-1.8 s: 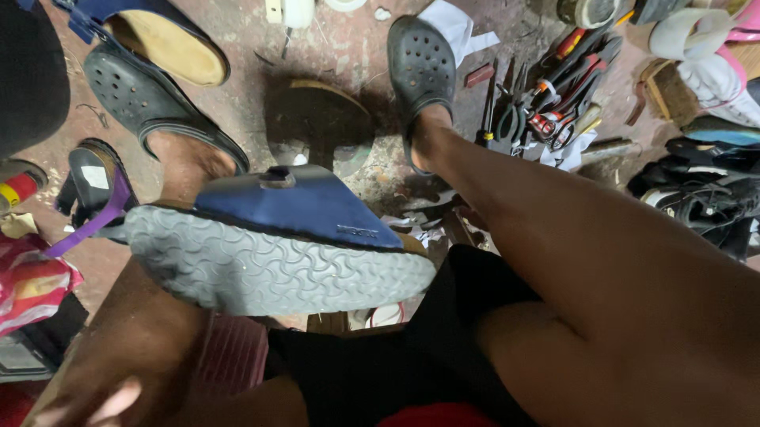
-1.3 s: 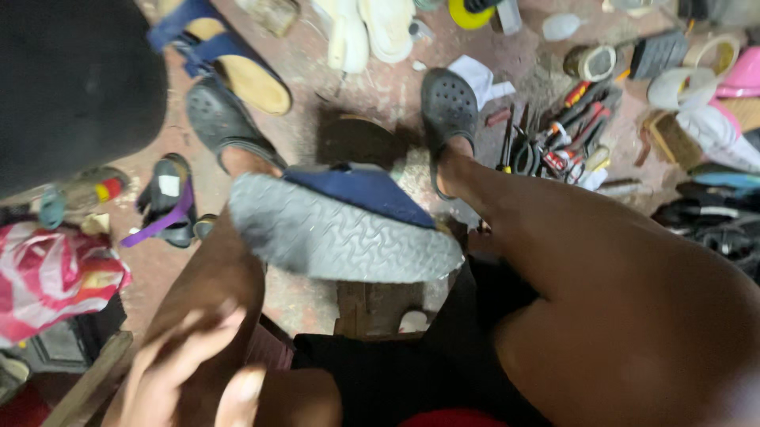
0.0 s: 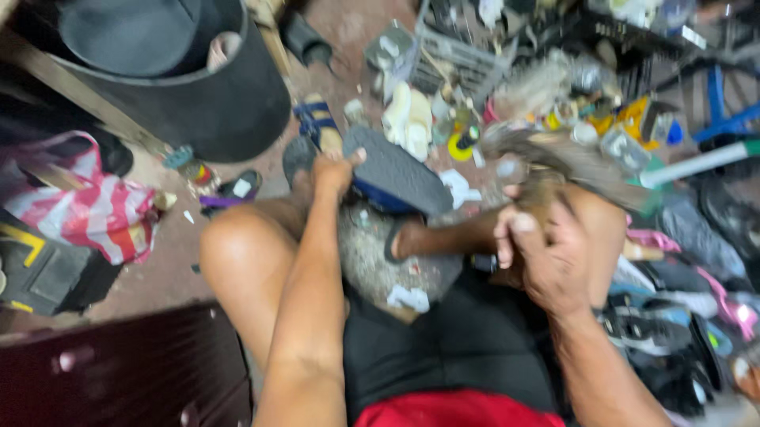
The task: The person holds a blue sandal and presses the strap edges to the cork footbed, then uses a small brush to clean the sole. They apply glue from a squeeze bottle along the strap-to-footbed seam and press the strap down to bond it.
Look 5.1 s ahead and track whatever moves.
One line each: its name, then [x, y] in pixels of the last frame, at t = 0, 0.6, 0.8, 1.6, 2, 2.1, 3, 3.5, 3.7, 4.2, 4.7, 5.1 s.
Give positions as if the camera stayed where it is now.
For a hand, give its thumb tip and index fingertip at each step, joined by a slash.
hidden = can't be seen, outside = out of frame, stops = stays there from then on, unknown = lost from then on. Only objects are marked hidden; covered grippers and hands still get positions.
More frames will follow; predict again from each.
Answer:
blue two-strap sandal with cork footbed and grey sole: [397, 176] [396, 173] [394, 168] [391, 171] [381, 172] [394, 174] [395, 176] [372, 184] [371, 180] [376, 169] [382, 173] [380, 175]
claw hammer with wooden handle: [540, 190] [503, 181] [412, 198] [463, 141] [403, 148] [417, 124] [367, 97] [367, 145] [371, 143] [392, 138] [394, 165] [396, 160]
left hand: [370, 147]/[340, 151] [369, 152]/[345, 152] [369, 148]/[345, 139] [368, 153]/[336, 137] [368, 156]/[341, 141] [368, 156]/[342, 140] [367, 156]/[341, 141] [368, 155]/[328, 148] [359, 153]/[348, 148] [340, 144]/[351, 154] [338, 166]/[336, 176] [422, 200]/[426, 208]
right hand: [529, 218]/[522, 196] [438, 203]/[438, 196] [414, 212]/[415, 198] [429, 160]/[432, 157] [412, 146]/[415, 143] [412, 143]/[415, 145] [374, 124]/[379, 119] [371, 141]/[383, 140] [370, 154]/[380, 148] [391, 166]/[399, 162] [394, 182]/[404, 177] [397, 175]/[407, 169]

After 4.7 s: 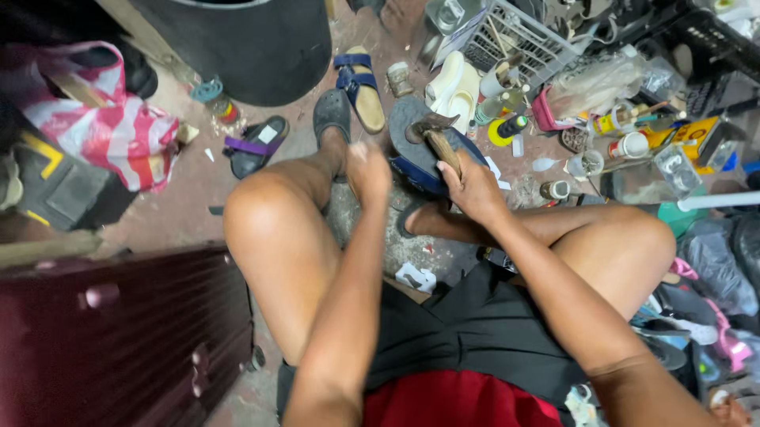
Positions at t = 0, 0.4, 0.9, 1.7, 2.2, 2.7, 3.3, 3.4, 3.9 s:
blue two-strap sandal with cork footbed and grey sole: [427, 152] [423, 153] [426, 154] [427, 147] [439, 155] [422, 153] [414, 142] [416, 144] [421, 144]
claw hammer with wooden handle: [442, 146] [446, 141] [463, 145] [447, 138] [474, 45] [427, 116] [432, 135] [432, 137] [464, 105]
left hand: [379, 134]/[375, 144] [459, 186]/[461, 194] [473, 194]/[473, 192] [470, 192]/[469, 195] [468, 195]/[467, 202] [463, 192]/[462, 194] [449, 190]/[452, 196] [437, 191]/[427, 202] [395, 105]/[390, 113]
right hand: [439, 164]/[449, 160] [444, 158]/[454, 153] [448, 167]/[455, 162] [477, 139]/[478, 149] [468, 88]/[471, 98] [436, 136]/[446, 134] [435, 163]/[445, 159] [433, 160]/[446, 156] [464, 138]/[471, 141]

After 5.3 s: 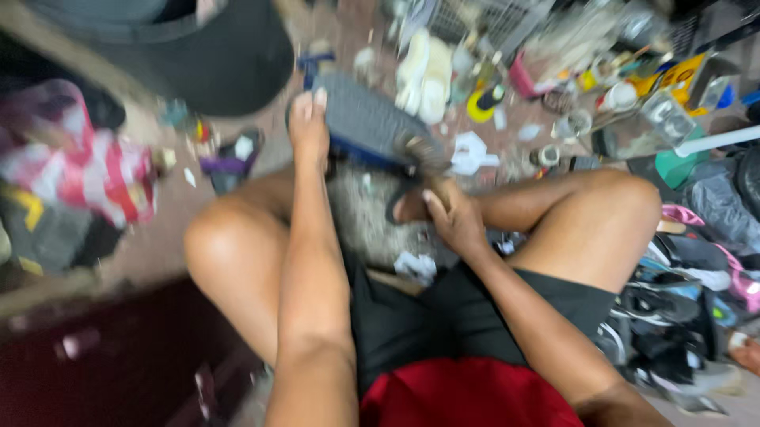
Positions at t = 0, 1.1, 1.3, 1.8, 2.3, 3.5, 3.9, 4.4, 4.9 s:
claw hammer with wooden handle: [433, 176] [460, 134] [427, 111] [462, 192] [487, 169] [433, 180] [435, 150] [472, 204] [470, 153]
left hand: [329, 82]/[322, 79] [358, 99]/[326, 75] [358, 97]/[327, 74] [355, 89]/[324, 66] [360, 94]/[333, 83] [345, 84]/[328, 70] stops
right hand: [423, 195]/[433, 189] [444, 153]/[440, 164] [423, 147]/[424, 155] [432, 188]/[434, 192] [470, 189]/[466, 204] [438, 191]/[438, 206] [439, 167]/[438, 170] [444, 199]/[437, 213] [443, 164]/[437, 181]

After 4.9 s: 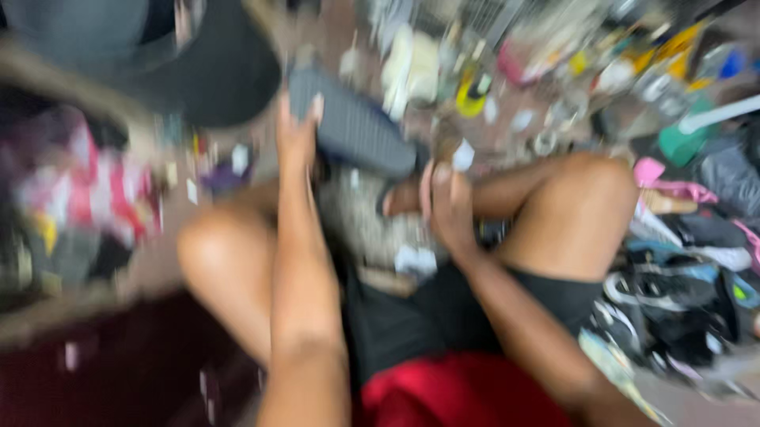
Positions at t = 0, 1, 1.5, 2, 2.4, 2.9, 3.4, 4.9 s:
blue two-strap sandal with cork footbed and grey sole: [350, 125] [350, 121] [359, 113] [346, 148] [363, 191] [395, 142] [409, 133] [400, 134]
claw hammer with wooden handle: [445, 148] [386, 167] [670, 220] hidden hidden hidden hidden hidden
left hand: [321, 90]/[300, 73] [324, 88]/[308, 78] [324, 82]/[313, 53] [261, 129]/[252, 52] [270, 181]/[264, 91] [320, 125]/[305, 91] [355, 149]/[311, 116] [396, 161]/[346, 112]
right hand: [418, 162]/[416, 178] [390, 175]/[394, 186] [647, 239]/[624, 253] [508, 288]/[520, 293] [582, 227]/[584, 224] [522, 179]/[448, 194] [473, 195]/[467, 180] [479, 184]/[463, 174]

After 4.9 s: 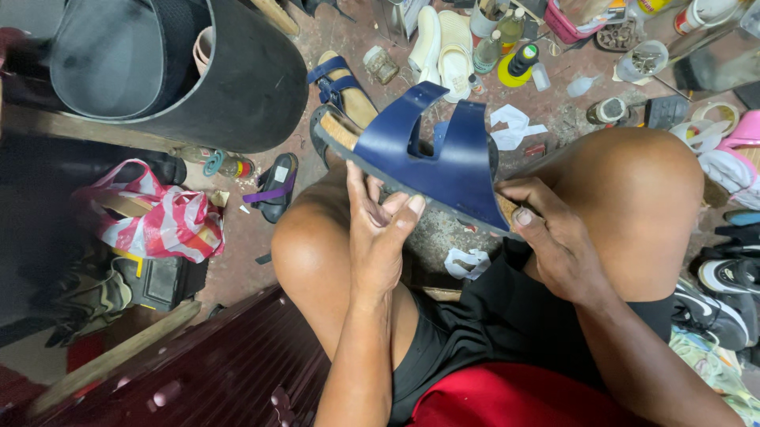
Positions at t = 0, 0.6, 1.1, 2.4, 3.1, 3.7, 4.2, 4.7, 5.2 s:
blue two-strap sandal with cork footbed and grey sole: [422, 166] [467, 132] [455, 138] [446, 153] [428, 145] [436, 173] [408, 221] [410, 234] [436, 226]
left hand: [417, 203]/[361, 147] [392, 186]/[355, 150] [406, 212]/[420, 169] [458, 205]/[456, 196] [394, 217]/[413, 177] [338, 188]/[385, 155] [290, 223]/[347, 169] [283, 218]/[352, 158] [405, 277]/[327, 196]
right hand: [519, 213]/[501, 196] [558, 176]/[507, 177] [541, 194]/[489, 197] [483, 202]/[494, 156] [497, 245]/[480, 194] [514, 246]/[517, 222] [487, 317]/[520, 255] [533, 282]/[496, 237] [526, 287]/[527, 230]

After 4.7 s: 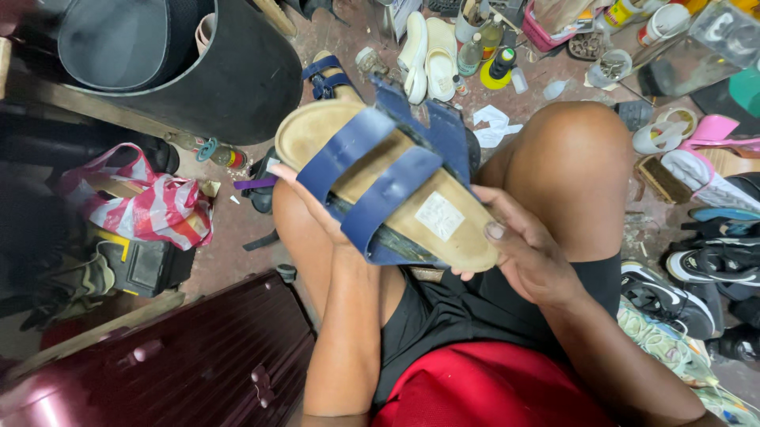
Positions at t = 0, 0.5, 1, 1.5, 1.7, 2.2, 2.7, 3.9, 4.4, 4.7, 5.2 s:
blue two-strap sandal with cork footbed and grey sole: [389, 184] [412, 169] [381, 174] [374, 158] [378, 151] [381, 139] [371, 139] [393, 117] [393, 133] [390, 125] [376, 149]
small translucent glue squeeze bottle: [555, 89] [555, 89] [555, 89] [555, 89] [555, 89] [555, 89] [555, 89] [555, 89] [550, 84] [551, 73] [562, 127]
left hand: [272, 167]/[338, 116] [381, 205]/[313, 129] [304, 198]/[289, 154] [282, 178]/[270, 146] [291, 174]/[278, 150] [326, 190]/[306, 159] [279, 183]/[271, 149] [355, 144]/[338, 106] [334, 147]/[332, 132] [324, 142]/[330, 125] [347, 161]/[332, 110]
right hand: [498, 221]/[468, 190] [494, 233]/[496, 186] [476, 226]/[436, 210] [482, 244]/[448, 189] [481, 249]/[456, 187] [471, 244]/[454, 200] [506, 246]/[475, 201] [543, 85]/[559, 84] [538, 79]/[550, 77] [544, 64]/[551, 63] [558, 132]/[560, 128]

